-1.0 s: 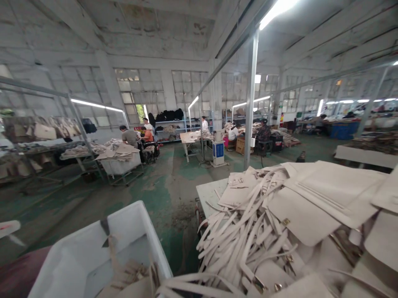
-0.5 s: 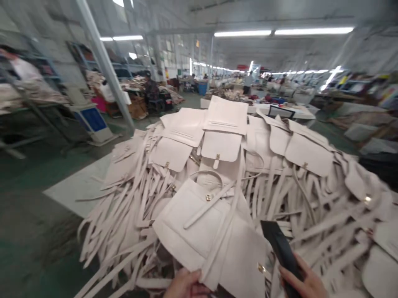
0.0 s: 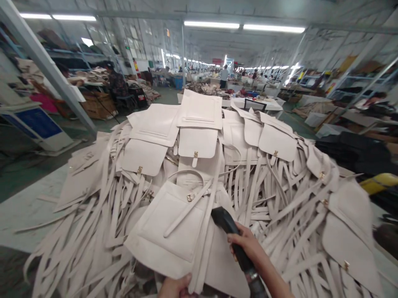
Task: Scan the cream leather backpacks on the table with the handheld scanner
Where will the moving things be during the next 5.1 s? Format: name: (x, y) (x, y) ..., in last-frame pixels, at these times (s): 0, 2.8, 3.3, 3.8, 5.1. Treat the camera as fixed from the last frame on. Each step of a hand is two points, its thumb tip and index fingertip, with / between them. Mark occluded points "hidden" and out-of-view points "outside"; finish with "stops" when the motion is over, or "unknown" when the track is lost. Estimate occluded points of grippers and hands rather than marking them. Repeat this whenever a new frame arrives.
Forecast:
black handheld scanner: (230, 232) hidden hidden (164, 252) (284, 257)
cream leather backpack: hidden hidden (178, 220) (186, 225) (175, 222)

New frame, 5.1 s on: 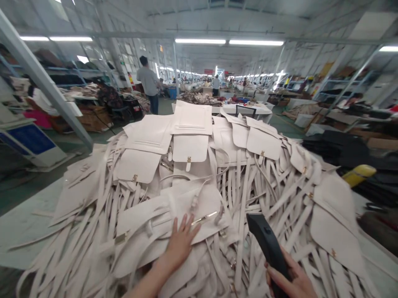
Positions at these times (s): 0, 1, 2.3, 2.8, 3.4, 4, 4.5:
black handheld scanner: (269, 245) (249, 231) (231, 210) (188, 223) (189, 215) (183, 228) (196, 271)
cream leather backpack: (171, 223) (172, 225) (181, 240) (174, 244) (179, 240) (174, 248) (185, 234)
left hand: (188, 240)/(204, 222) (193, 239)/(199, 234) (195, 272)/(205, 271) (198, 284)/(208, 271) (206, 272)/(213, 251) (176, 297)/(191, 256) (170, 244)/(187, 230)
right hand: (270, 266)/(270, 248) (249, 237)/(245, 230) (228, 208)/(229, 207) (184, 230)/(180, 217) (186, 223)/(187, 204) (181, 236)/(178, 220) outside/(194, 266)

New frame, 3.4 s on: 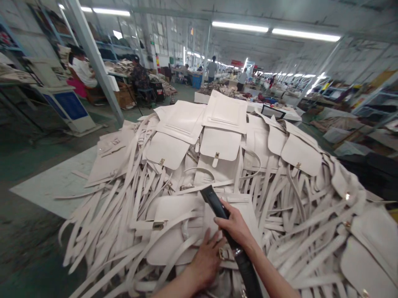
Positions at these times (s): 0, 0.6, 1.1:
black handheld scanner: (219, 211) (211, 223) (224, 269)
cream leather backpack: (199, 230) (194, 236) (206, 226)
left hand: (226, 269)/(234, 252) (194, 283)/(212, 250) (191, 232)/(209, 224)
right hand: (217, 220)/(216, 200) (210, 230)/(205, 213) outside/(221, 263)

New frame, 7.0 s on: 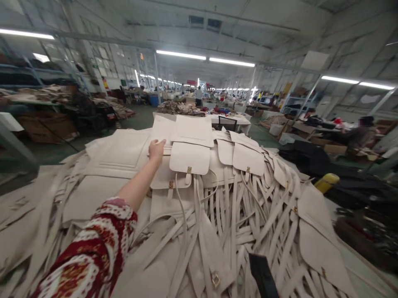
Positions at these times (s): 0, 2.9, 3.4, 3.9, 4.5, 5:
black handheld scanner: hidden hidden hidden hidden (201, 282) (193, 262)
cream leather backpack: hidden hidden outside (132, 269) (132, 272) (140, 292)

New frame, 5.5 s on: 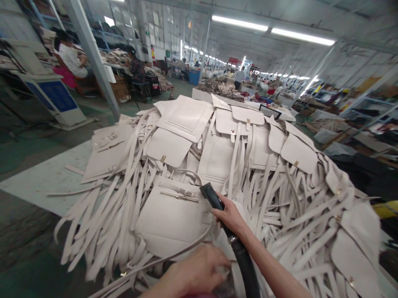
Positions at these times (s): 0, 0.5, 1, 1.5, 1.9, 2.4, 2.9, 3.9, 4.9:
black handheld scanner: (216, 205) (213, 254) (205, 234) (150, 250) (140, 289) (147, 278) (153, 242) (175, 210) (253, 225)
cream leather backpack: (193, 219) (195, 224) (188, 231) (189, 237) (189, 235) (190, 236) (192, 240) (193, 235) (220, 229)
right hand: (215, 212)/(212, 194) (227, 280)/(211, 253) (209, 254)/(205, 227) (156, 269)/(147, 238) outside/(137, 282) outside/(139, 285) (157, 271)/(152, 234) (176, 225)/(174, 199) (254, 239)/(258, 219)

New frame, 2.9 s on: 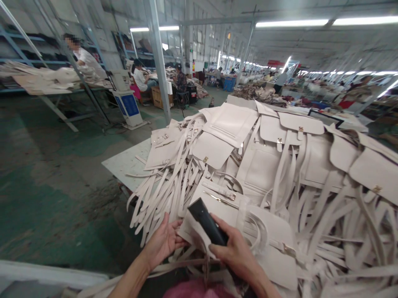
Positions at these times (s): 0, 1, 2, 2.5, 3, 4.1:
black handheld scanner: (209, 225) (224, 204) (310, 244) outside outside outside
cream leather backpack: (239, 236) (238, 233) (269, 235) (288, 236) (266, 229) (264, 228)
left hand: (174, 214)/(189, 222) (211, 201)/(212, 194) unknown
right hand: (214, 250)/(207, 218) (226, 217)/(222, 195) (312, 260)/(316, 240) outside outside outside

